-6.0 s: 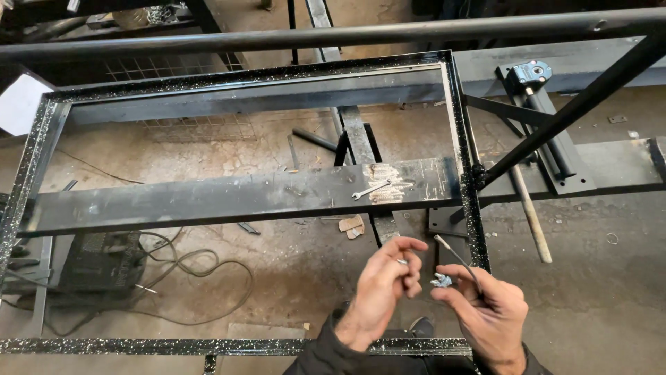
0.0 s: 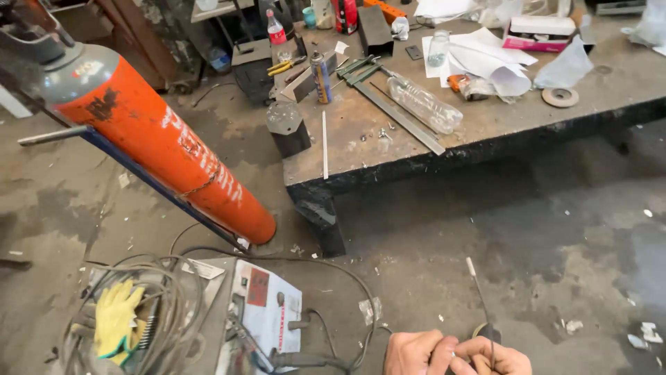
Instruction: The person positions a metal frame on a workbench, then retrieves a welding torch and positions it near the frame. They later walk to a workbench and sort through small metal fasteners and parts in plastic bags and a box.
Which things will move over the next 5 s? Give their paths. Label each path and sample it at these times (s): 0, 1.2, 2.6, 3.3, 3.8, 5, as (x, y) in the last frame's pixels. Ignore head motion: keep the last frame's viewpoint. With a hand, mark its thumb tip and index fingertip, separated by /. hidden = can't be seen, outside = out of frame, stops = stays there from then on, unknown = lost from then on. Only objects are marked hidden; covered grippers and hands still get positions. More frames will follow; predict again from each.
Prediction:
thin metal cable with small fasteners: (485, 312) (522, 93) (573, 40) (558, 45) stops
open clear plastic bag of screws: (564, 69) (564, 69) (582, 66) (590, 57) stops
left hand: (449, 347)/(438, 363) (534, 91)/(540, 111) (592, 37)/(588, 58) (574, 43)/(575, 60) (576, 37)/(579, 55) (572, 37)/(575, 54)
right hand: (462, 355)/(465, 352) (586, 87)/(592, 55) (585, 78)/(583, 78) (605, 74)/(585, 69) (594, 84)/(578, 54) (605, 55)/(604, 54)

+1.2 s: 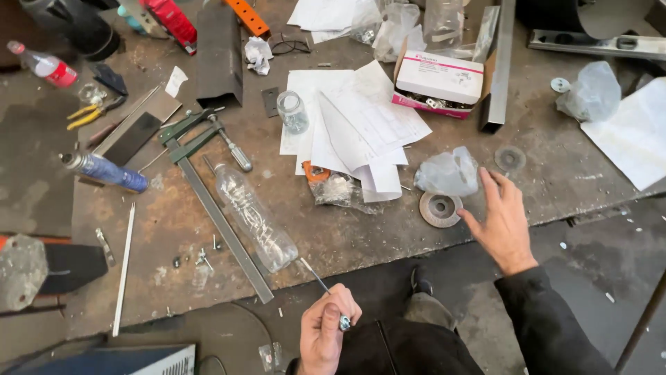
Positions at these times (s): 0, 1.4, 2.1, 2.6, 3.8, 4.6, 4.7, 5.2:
thin metal cable with small fasteners: (327, 292) (443, 161) (431, 154) (433, 148) (430, 146) (431, 151) (429, 152) (426, 144)
open clear plastic bag of screws: (447, 174) (465, 180) (473, 174) (468, 183) (477, 179) (482, 179) (484, 176) (466, 175)
left hand: (335, 305)/(347, 326) (467, 167)/(460, 193) (450, 156)/(449, 182) (452, 150)/(455, 178) (449, 147)/(452, 171) (451, 154)/(455, 174) (450, 156)/(452, 172) (443, 145)/(449, 168)
right hand: (463, 215)/(475, 175) (477, 180)/(477, 175) (491, 199)/(466, 188) (475, 213)/(461, 162) (498, 167)/(498, 162) (507, 169)/(510, 153) (519, 164)/(523, 148) (467, 182)/(451, 180)

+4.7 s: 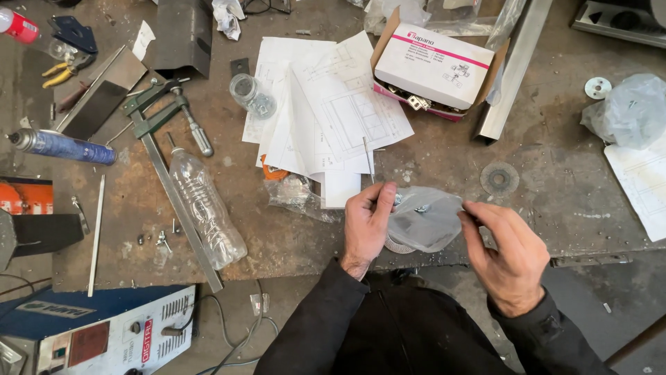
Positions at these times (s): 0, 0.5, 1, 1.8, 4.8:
thin metal cable with small fasteners: (373, 178) (368, 171) (361, 177) (240, 264) (148, 343)
open clear plastic bag of screws: (425, 219) (415, 206) (426, 198) (441, 194) (441, 194)
left hand: (393, 188)/(397, 202) (384, 175)/(391, 200) (376, 180)/(385, 203) (244, 264)/(264, 277) (153, 345)/(174, 344)
right hand: (462, 216)/(466, 202) (420, 210)/(406, 203) (404, 198)/(406, 196) (357, 210)/(337, 158) unknown

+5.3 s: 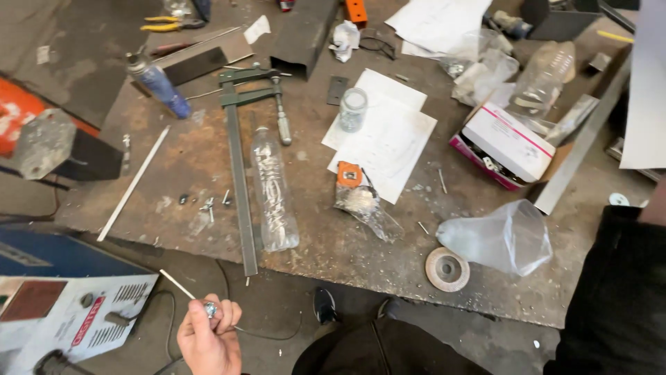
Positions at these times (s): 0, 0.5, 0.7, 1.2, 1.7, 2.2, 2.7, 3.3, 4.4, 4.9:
thin metal cable with small fasteners: (195, 298) (225, 265) (221, 279) (227, 270) (303, 269) (347, 271) (353, 272) (354, 266) (360, 266) (367, 269)
stack of paper drawings: hidden outside (509, 108) (387, 175) (394, 178) stops
white and pink cardboard box: (503, 146) (503, 146) (503, 146) (503, 146) (503, 151) (521, 144) (510, 149) (522, 142) stops
handful of metal latches: hidden hidden hidden hidden (487, 160) (487, 160) (487, 160) (476, 161) (544, 107) (499, 143)
left hand: (194, 304)/(213, 314) (224, 272)/(239, 291) (220, 285)/(239, 301) (225, 275)/(241, 290) (304, 277)/(319, 294) (350, 279)/(364, 297) (357, 278)/(369, 300) (359, 274)/(370, 293) (364, 273)/(377, 293) (372, 277)/(384, 298)

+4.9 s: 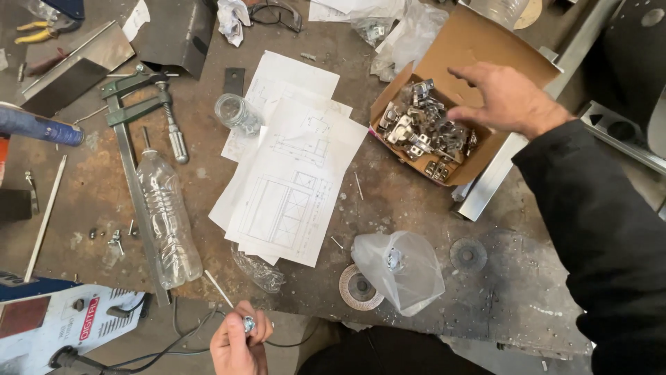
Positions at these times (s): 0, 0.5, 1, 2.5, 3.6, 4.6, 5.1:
thin metal cable with small fasteners: (232, 306) (262, 285) (335, 326) (456, 352) (444, 360) (439, 341) (417, 301)
crumpled plastic bag of fasteners: (611, 223) (611, 223) (611, 223) outside hidden (637, 272) (538, 217)
crumpled plastic bag of fasteners: hidden hidden hidden (605, 233) (573, 211) (626, 211) (626, 211)
left hand: (234, 316)/(251, 336) (262, 303)/(275, 309) (329, 349)/(332, 357) outside outside (442, 361)/(446, 369) unknown
right hand: (453, 120)/(454, 68) outside outside outside (587, 206)/(587, 211) (609, 280)/(612, 262) (552, 243)/(549, 228)

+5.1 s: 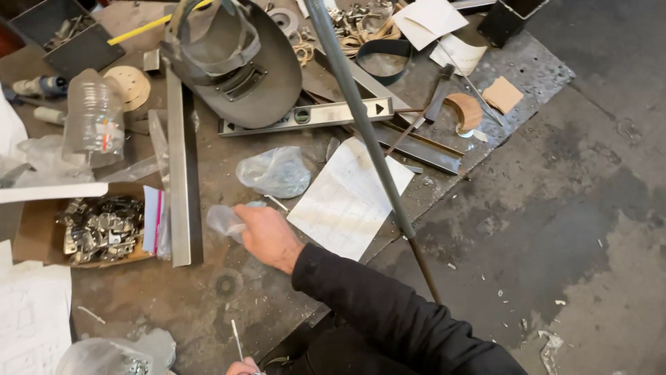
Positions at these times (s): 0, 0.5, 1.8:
thin metal cable with small fasteners: (244, 346) (249, 326) (260, 370)
crumpled plastic bag of fasteners: (231, 221) (222, 209) (222, 209)
right hand: (250, 231)/(240, 223) (298, 322)/(296, 312) outside

